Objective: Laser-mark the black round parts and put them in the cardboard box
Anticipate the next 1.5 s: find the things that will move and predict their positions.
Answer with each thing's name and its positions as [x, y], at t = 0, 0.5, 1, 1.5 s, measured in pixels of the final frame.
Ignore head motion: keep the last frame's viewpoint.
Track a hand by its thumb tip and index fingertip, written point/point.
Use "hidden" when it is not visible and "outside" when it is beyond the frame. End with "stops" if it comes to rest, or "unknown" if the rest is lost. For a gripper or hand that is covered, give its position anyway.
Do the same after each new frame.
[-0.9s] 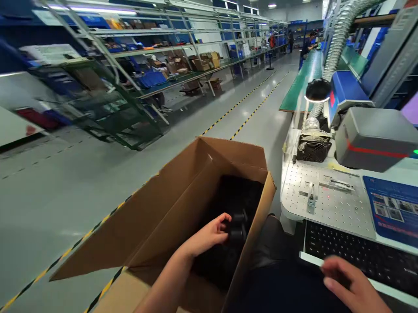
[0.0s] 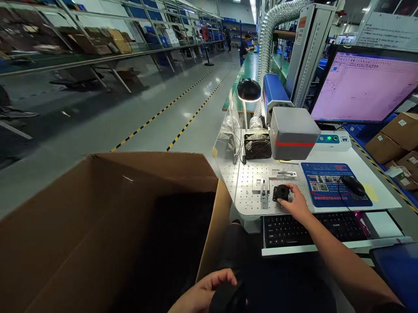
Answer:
black round plastic part: [281, 193] [276, 182] stops
black round plastic part: [227, 298] [221, 299] [202, 272] [201, 272]
left hand: [232, 299]/[233, 291] [214, 289]/[235, 288] [201, 259]/[215, 256] [200, 259]/[216, 255]
right hand: [281, 200]/[284, 187] [276, 187]/[278, 172] [278, 189]/[284, 177] [278, 189]/[282, 179]

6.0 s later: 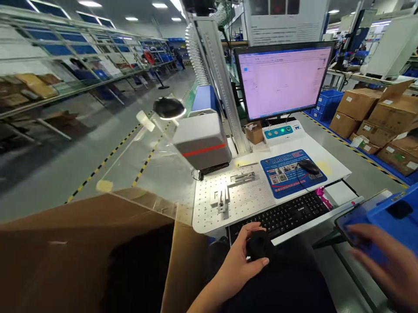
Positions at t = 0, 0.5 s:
black round plastic part: [259, 246] [215, 296]
left hand: [266, 262]/[263, 227] outside/[208, 259]

